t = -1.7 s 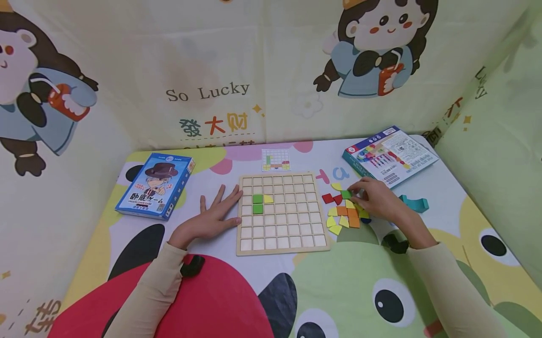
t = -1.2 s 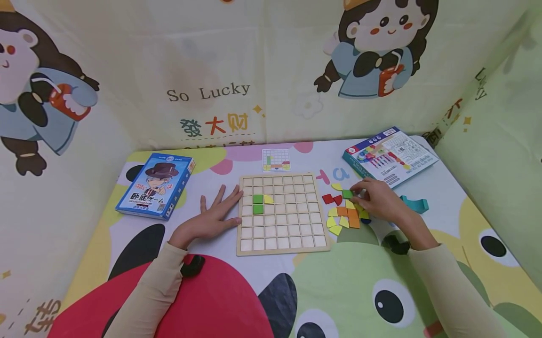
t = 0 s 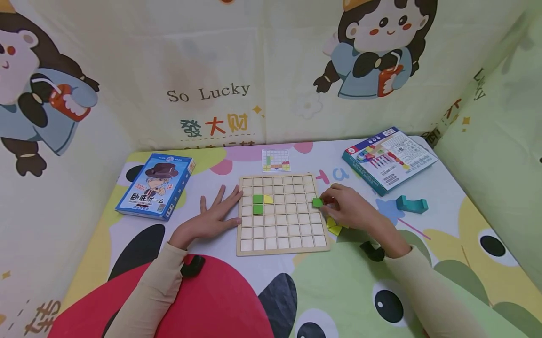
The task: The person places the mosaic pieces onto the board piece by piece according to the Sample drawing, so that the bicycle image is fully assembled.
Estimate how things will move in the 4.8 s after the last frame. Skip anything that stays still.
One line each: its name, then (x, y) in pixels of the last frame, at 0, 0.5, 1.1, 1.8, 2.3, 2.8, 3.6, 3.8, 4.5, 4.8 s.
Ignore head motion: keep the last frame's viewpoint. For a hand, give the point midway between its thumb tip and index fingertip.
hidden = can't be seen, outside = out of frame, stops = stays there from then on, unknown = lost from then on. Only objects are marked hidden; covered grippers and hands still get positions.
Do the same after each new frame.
green square tile: (317, 203) (304, 205) (286, 209) (274, 217) (262, 221) (258, 220) stops
right hand: (322, 207) (308, 210) (289, 213) (277, 221) (263, 226) (259, 225) (258, 224) (258, 224) (278, 217) (290, 214)

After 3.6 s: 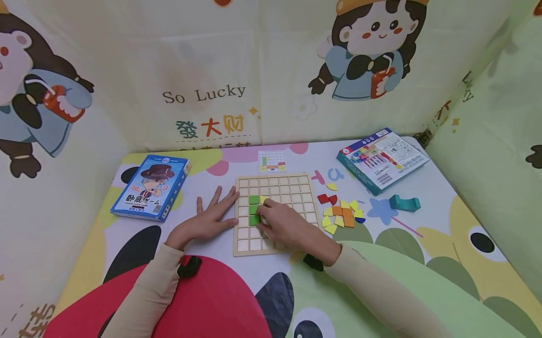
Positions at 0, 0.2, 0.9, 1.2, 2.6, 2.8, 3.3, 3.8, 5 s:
right hand: (255, 224) (255, 224) (274, 217) (286, 214) (329, 200) (333, 198) (339, 194) stops

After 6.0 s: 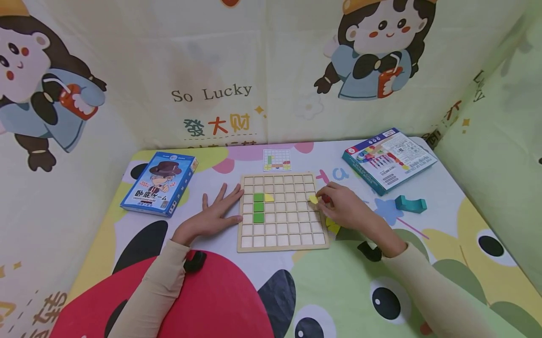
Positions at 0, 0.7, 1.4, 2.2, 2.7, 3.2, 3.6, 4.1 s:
yellow quarter-circle tile: (313, 199) (287, 219) (260, 236) (247, 240) stops
right hand: (318, 204) (290, 226) (262, 243) (249, 247) (248, 245) (248, 246) (249, 247) (264, 240)

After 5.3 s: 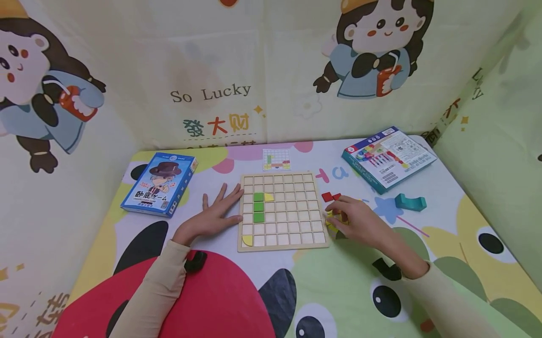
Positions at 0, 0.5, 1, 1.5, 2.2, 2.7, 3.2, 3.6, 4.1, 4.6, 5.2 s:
yellow mosaic tile: (329, 221) (330, 220) (330, 221) (330, 221) (331, 219) (317, 219) (299, 220) (287, 220) (275, 223) (263, 224) (251, 228)
right hand: (327, 221) (335, 221) (333, 225) (333, 225) (334, 225) (320, 225) (302, 226) (289, 226) (278, 229) (265, 230) (253, 232)

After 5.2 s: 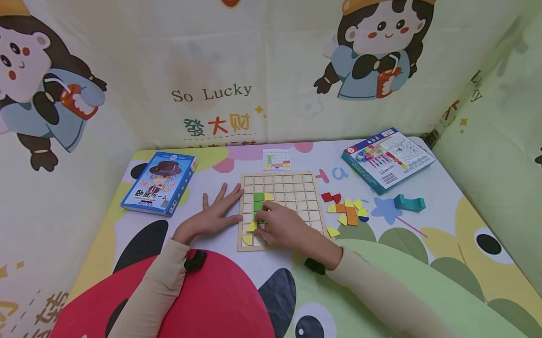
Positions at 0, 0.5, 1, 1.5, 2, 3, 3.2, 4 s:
right hand: (253, 231) (248, 233) (248, 233) (248, 233) (248, 233) (278, 221) (292, 216) (328, 228)

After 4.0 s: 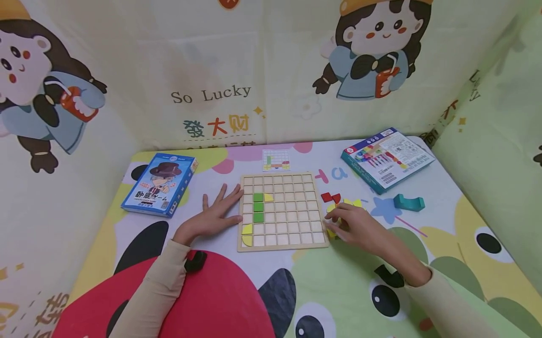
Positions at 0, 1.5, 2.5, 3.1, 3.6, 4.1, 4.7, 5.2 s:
yellow mosaic tile: (331, 233) (333, 231) (323, 227) (307, 227) (293, 224) (278, 225) (265, 227) (258, 228)
right hand: (327, 228) (331, 238) (323, 235) (306, 233) (292, 231) (276, 231) (261, 233) (256, 234)

